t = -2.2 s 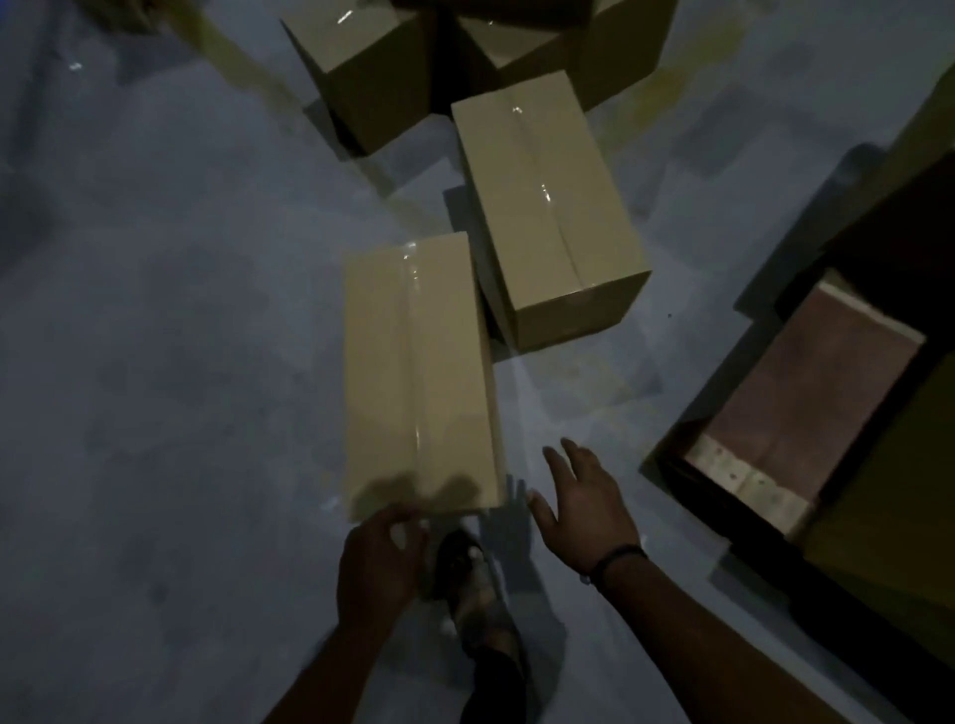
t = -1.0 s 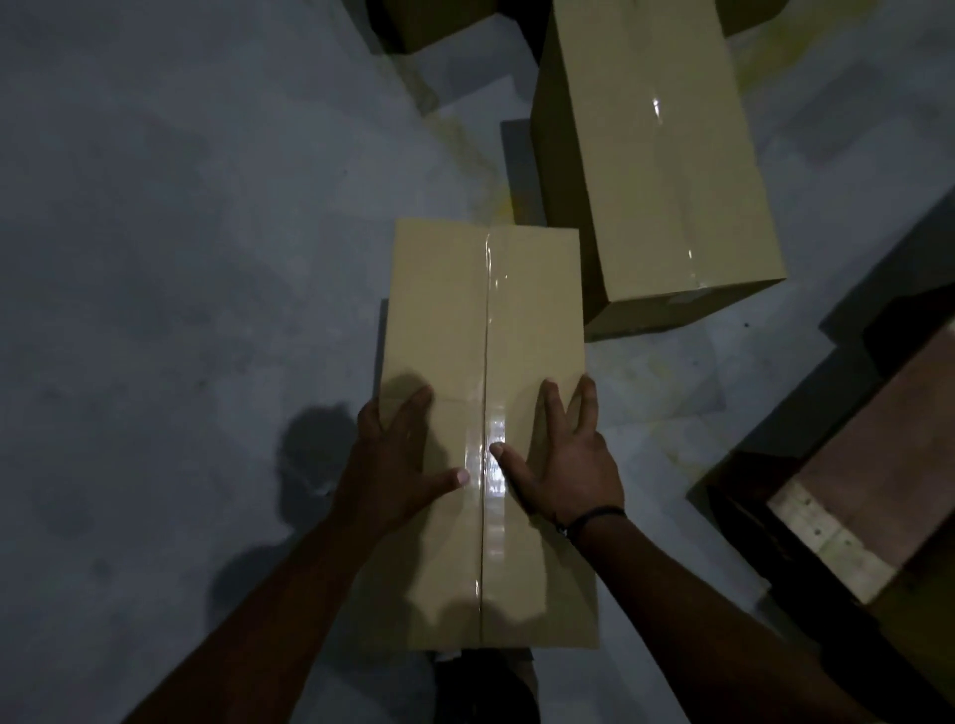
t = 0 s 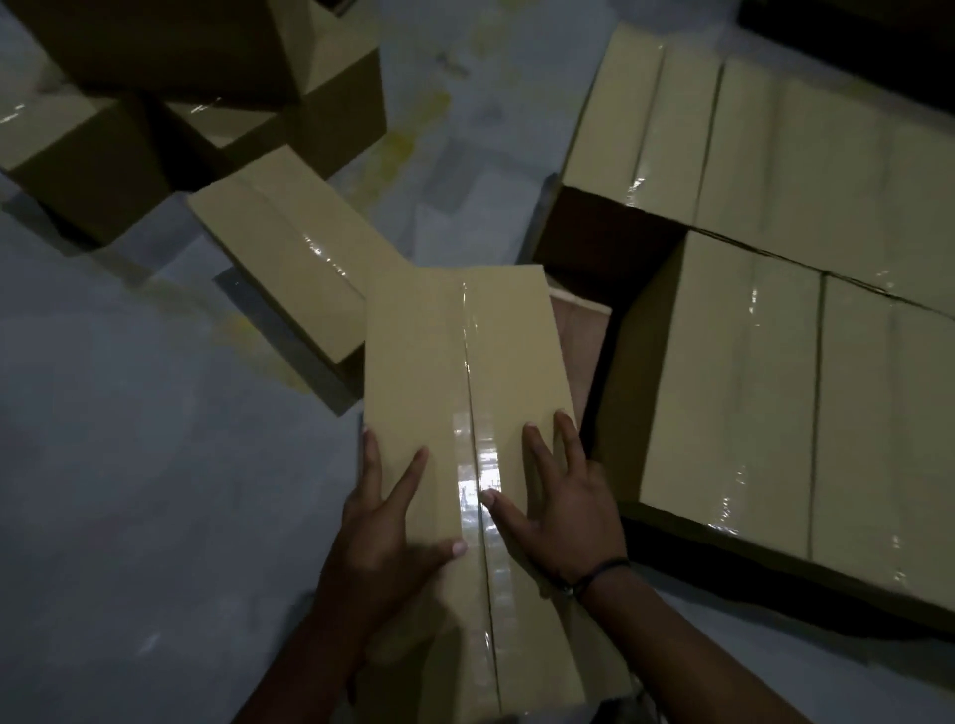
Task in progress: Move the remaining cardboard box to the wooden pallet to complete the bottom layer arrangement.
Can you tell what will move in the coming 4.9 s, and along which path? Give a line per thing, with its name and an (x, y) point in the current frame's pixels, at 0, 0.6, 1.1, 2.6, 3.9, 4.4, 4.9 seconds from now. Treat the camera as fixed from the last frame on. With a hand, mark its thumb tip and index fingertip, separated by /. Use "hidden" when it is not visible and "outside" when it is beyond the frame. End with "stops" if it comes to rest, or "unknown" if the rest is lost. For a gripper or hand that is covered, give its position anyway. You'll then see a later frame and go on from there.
taped brown cardboard box: (472, 485) (547, 391) (574, 372) (563, 345) (585, 350) stops
left hand: (465, 538)/(417, 440) (531, 421)/(524, 337) (569, 391)/(562, 320) (540, 470)/(542, 369) (527, 428)/(515, 344) (426, 397)/(398, 324) (296, 358)/(266, 309)
right hand: (487, 492)/(531, 420) (562, 391)/(616, 356) (600, 367)/(645, 344) (593, 487)/(638, 417) (589, 436)/(636, 392) (455, 391)/(487, 341) (320, 331)/(358, 305)

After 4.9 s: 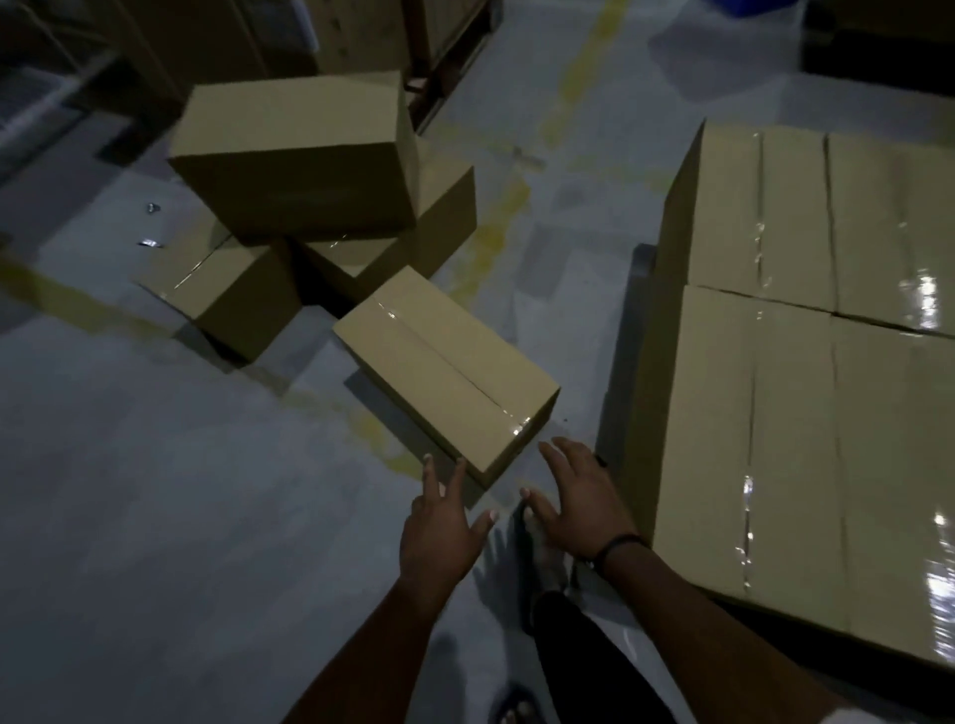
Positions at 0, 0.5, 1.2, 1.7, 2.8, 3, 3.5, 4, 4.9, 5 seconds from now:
taped brown cardboard box: (448, 373) (448, 373) (432, 360) (444, 339) (831, 15) outside (874, 32) (889, 51) (876, 42) (874, 45)
left hand: (497, 505)/(459, 455) (463, 399)/(433, 377) (420, 371)/(400, 351) (435, 341)/(410, 311) outside outside outside (897, 19)/(861, 3) (887, 25)/(856, 3) (885, 27)/(854, 5)
right hand: (526, 485)/(543, 446) (502, 387)/(507, 358) (441, 348)/(446, 317) (448, 331)/(464, 298) outside outside (894, 8)/outside (907, 25)/(949, 12) (897, 45)/(934, 29) (897, 48)/(931, 32)

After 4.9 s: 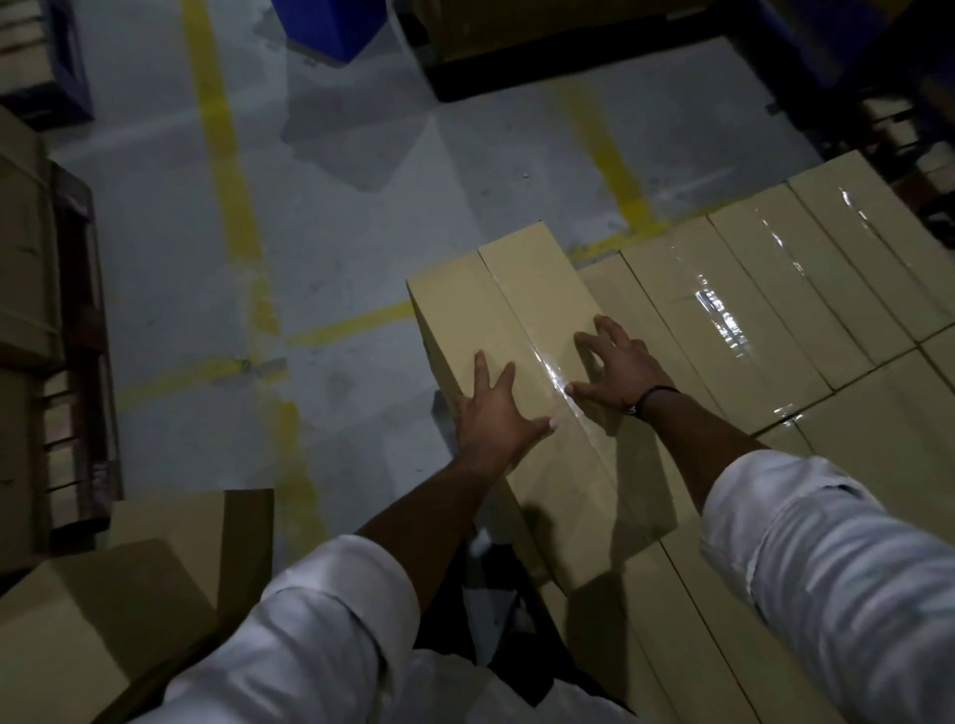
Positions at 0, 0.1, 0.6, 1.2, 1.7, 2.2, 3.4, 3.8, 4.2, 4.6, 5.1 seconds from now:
taped brown cardboard box: (549, 391) (549, 392) (550, 393) (563, 408) (570, 422) (568, 430) (579, 460) (529, 316) stops
left hand: (558, 422)/(510, 362) (557, 421)/(509, 362) (564, 460)/(519, 384) (596, 573)/(564, 478) (573, 592)/(562, 492) (568, 592)/(552, 496) (533, 593)/(498, 523) (436, 620)/(390, 550) outside/(114, 711) outside outside
right hand: (568, 391)/(578, 335) (568, 390)/(577, 335) (589, 417)/(597, 358) (643, 505)/(655, 437) (650, 525)/(663, 453) (646, 534)/(657, 460) (584, 541)/(587, 480) (489, 585)/(485, 524) (222, 697)/(222, 626) outside outside

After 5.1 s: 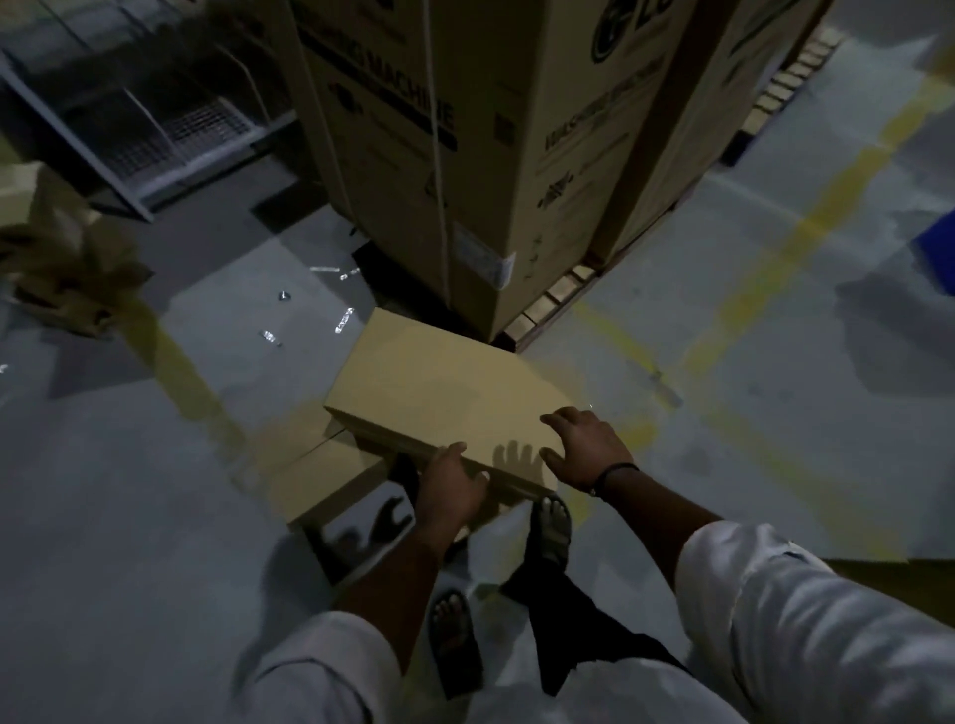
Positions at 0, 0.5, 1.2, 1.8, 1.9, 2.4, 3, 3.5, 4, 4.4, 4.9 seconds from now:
taped brown cardboard box: (445, 400) (434, 415) (424, 472) (413, 496) (420, 497) (549, 491) outside outside outside outside outside
left hand: (486, 474)/(462, 444) (495, 428)/(470, 412) (464, 430)/(407, 435) (394, 514)/(335, 492) (395, 515)/(333, 495) (558, 554)/(475, 460) outside unknown
right hand: (542, 451)/(545, 415) (520, 389)/(521, 354) (471, 435)/(466, 434) (422, 457)/(437, 419) (421, 471)/(433, 426) (564, 507)/(612, 441) outside unknown

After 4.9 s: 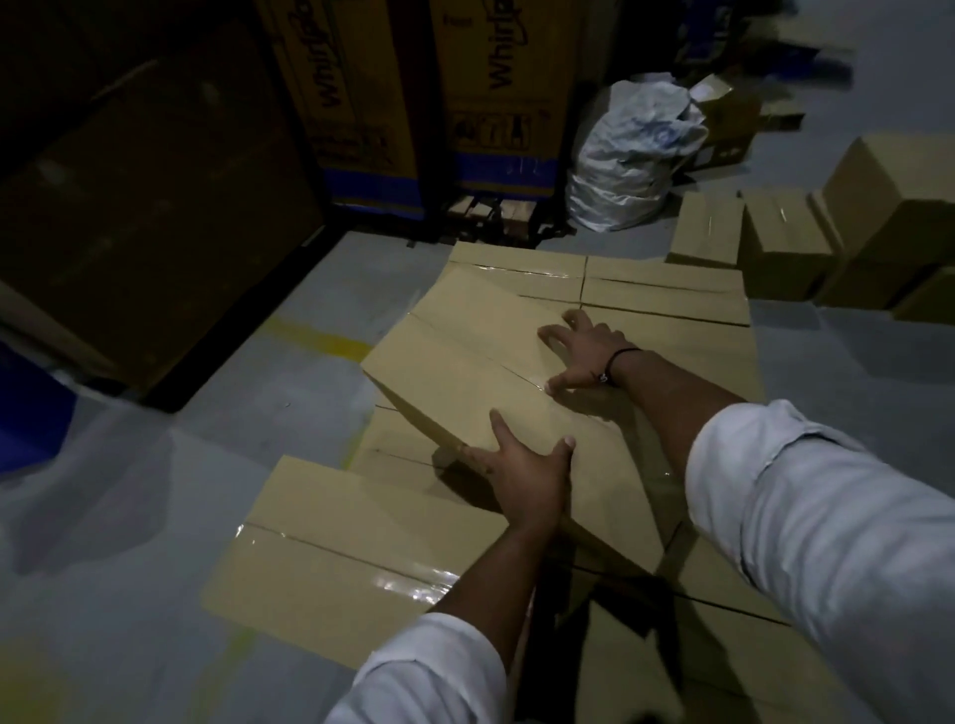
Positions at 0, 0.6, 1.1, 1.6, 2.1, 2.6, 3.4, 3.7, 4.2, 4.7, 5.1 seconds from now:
taped brown cardboard box: (366, 564) (366, 564) (366, 564) (366, 564) (366, 564) (366, 564) (383, 571) stops
taped brown cardboard box: (515, 403) (411, 405) (412, 418) (424, 426) (418, 422) stops
left hand: (576, 436)/(494, 410) (462, 436)/(403, 431) (445, 477)/(413, 445) (379, 533)/(374, 478) (355, 499)/(353, 462) (363, 502)/(374, 456) (323, 480)/(320, 438) stops
right hand: (547, 393)/(542, 331) (432, 402)/(426, 358) (439, 464)/(443, 427) (476, 538)/(505, 504) (455, 503)/(489, 476) (408, 479)/(428, 451) (483, 512)/(532, 490) (484, 522)/(525, 500) (485, 526)/(522, 502) (494, 536)/(526, 506) (495, 539)/(525, 503)

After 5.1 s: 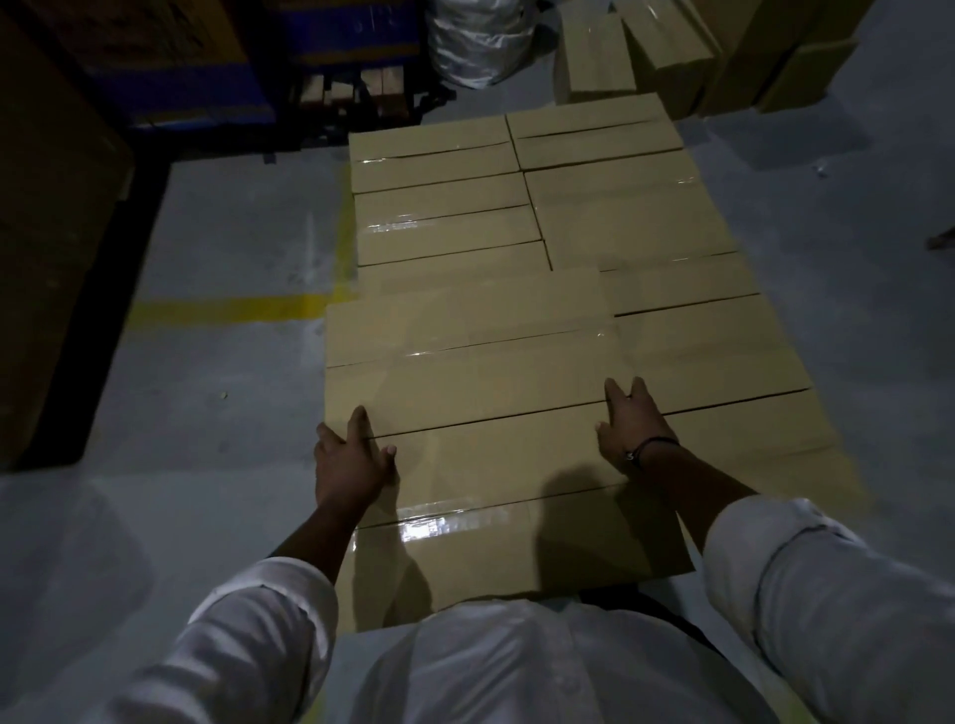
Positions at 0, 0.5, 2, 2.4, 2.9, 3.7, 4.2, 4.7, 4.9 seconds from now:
taped brown cardboard box: (504, 505) (624, 464) stops
taped brown cardboard box: (470, 348) (499, 328) stops
left hand: (393, 446)/(358, 410) (446, 476)/(420, 430) outside outside outside outside outside outside outside
right hand: (602, 424)/(611, 380) (593, 451)/(606, 407) outside outside outside outside outside outside outside

